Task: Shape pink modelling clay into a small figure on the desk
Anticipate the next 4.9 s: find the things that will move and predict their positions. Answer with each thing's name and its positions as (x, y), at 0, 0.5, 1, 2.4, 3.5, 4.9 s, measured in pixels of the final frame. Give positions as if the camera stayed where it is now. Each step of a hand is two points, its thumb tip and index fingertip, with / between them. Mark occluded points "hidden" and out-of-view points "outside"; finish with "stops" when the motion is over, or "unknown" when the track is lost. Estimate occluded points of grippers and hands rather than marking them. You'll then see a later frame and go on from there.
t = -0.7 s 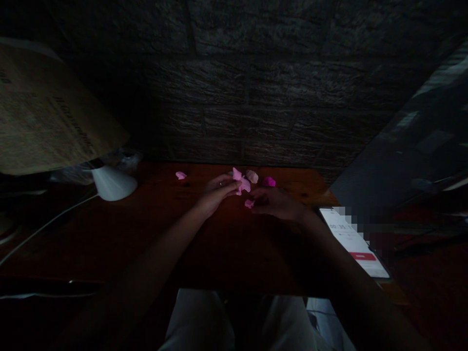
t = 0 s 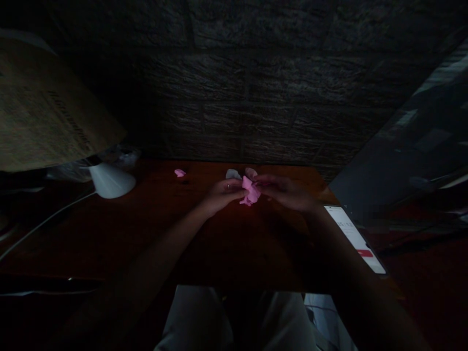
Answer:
pink clay figure: (250, 191) (251, 193) (251, 195) (261, 184) (255, 182) (253, 180)
left hand: (250, 194)/(249, 188) (251, 197)/(251, 191) (252, 198)/(251, 191) (254, 202)/(254, 197) (254, 196)/(249, 188) (250, 187)/(249, 179)
right hand: (256, 189)/(250, 184) (255, 190)/(250, 188) (250, 190)/(246, 187) (265, 180)/(261, 174) (258, 183)/(256, 173) (255, 178)/(256, 171)

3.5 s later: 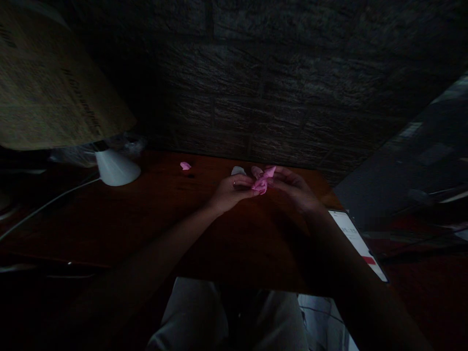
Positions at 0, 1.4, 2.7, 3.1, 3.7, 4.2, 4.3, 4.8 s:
left hand: (261, 194)/(257, 186) (258, 185)/(257, 177) (255, 184)/(256, 177) (255, 182)/(256, 179) (257, 185)/(257, 176) (254, 180)/(253, 179) stops
right hand: (268, 182)/(265, 172) (265, 176)/(265, 170) (265, 174)/(262, 170) (262, 176)/(260, 173) (264, 175)/(264, 170) stops

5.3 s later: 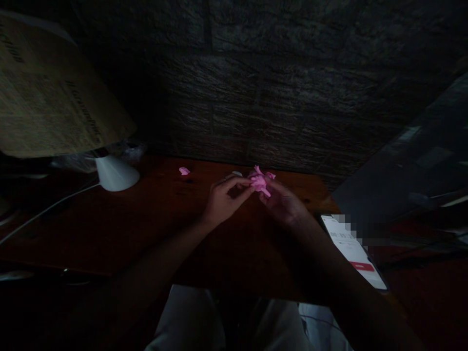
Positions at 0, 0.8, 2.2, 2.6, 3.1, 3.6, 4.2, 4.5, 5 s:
left hand: (254, 189)/(253, 187) (252, 186)/(254, 184) (252, 185)/(251, 184) (251, 185)/(253, 181) (242, 178)/(243, 172) (242, 187)/(242, 179) (244, 190)/(244, 181) (240, 187)/(240, 178) (233, 186)/(233, 172)
right hand: (264, 177)/(263, 175) (261, 180)/(262, 178) (265, 178)/(266, 175) (265, 177)/(261, 178) (266, 182)/(266, 175) (259, 195)/(256, 192) (259, 195)/(258, 181) (276, 187)/(276, 179) (278, 184)/(276, 184)

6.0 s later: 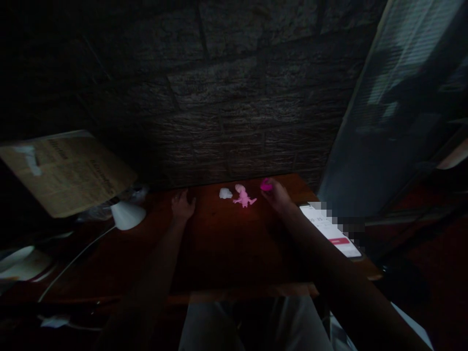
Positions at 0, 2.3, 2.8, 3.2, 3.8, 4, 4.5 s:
pink clay lump: hidden hidden hidden (181, 197) (198, 205) (203, 207) (220, 215)
magenta clay lump: (266, 186) (233, 198) (226, 202) (216, 199) stops
pale peach clay lump: (240, 188) (206, 188) (187, 201) stops
left hand: (193, 198)/(187, 191) (176, 188)/(181, 188) (198, 193)/(199, 200) (188, 194)/(191, 197) (186, 181)/(199, 191) (202, 185)/(216, 187) (207, 199)/(223, 186)
right hand: (264, 181)/(266, 182) (201, 187)/(201, 186) (224, 207)/(226, 201) (217, 206)/(214, 202) (203, 220)/(205, 228) (217, 202)/(209, 208) (211, 202)/(212, 209)

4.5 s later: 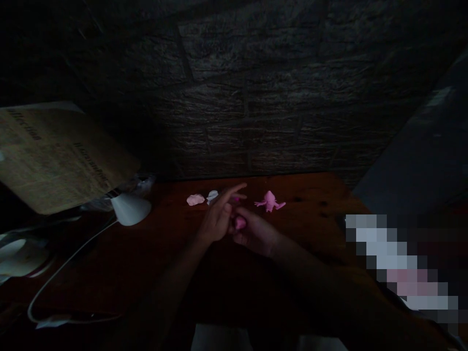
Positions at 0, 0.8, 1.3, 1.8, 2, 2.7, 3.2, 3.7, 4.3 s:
pink clay lump: (240, 223) (240, 216) (237, 219) (229, 210) (227, 212) (223, 218) (222, 227) (224, 221) (226, 218)
left hand: (227, 205)/(245, 186) (209, 185)/(227, 184) (236, 207)/(239, 203) (234, 219)/(236, 209) (229, 216)/(232, 208) (234, 222)/(231, 217) (227, 246)/(238, 222) (235, 231)/(233, 228) (231, 230)/(235, 214)
right hand: (228, 205)/(229, 214) (234, 205)/(227, 205) (228, 205)/(227, 210) (226, 205)/(221, 213) (222, 208)/(221, 216) (219, 214)/(216, 217) (216, 230)/(214, 228) (217, 227)/(213, 220) (223, 215)/(220, 217)

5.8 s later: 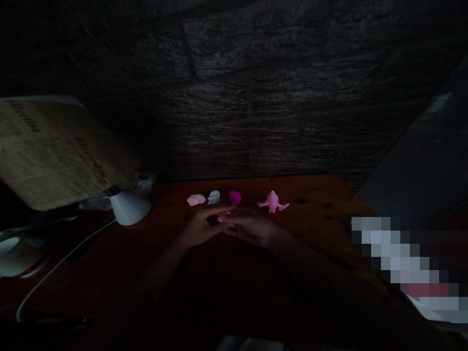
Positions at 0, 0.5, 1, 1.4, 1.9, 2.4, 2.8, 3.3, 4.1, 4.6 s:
pink clay lump: (224, 216) (226, 212) (226, 215) (230, 214) (236, 217) (236, 218) (236, 216) (235, 216) (235, 215) (234, 208)
left hand: (230, 224)/(236, 210) (232, 221)/(235, 207) (232, 219)/(235, 208) (230, 219)/(238, 204) (237, 229)/(245, 205) (238, 224)/(242, 202) (239, 221)/(247, 205) (242, 224)/(247, 208) (238, 214)/(242, 209) (234, 206)/(238, 208)
right hand: (219, 218)/(220, 217) (218, 219)/(221, 213) (221, 217)/(222, 212) (223, 219)/(224, 212) (227, 221)/(225, 217) (236, 217)/(231, 212) (232, 218)/(230, 205) (234, 220)/(231, 209) (239, 211)/(234, 210) (234, 212)/(231, 207)

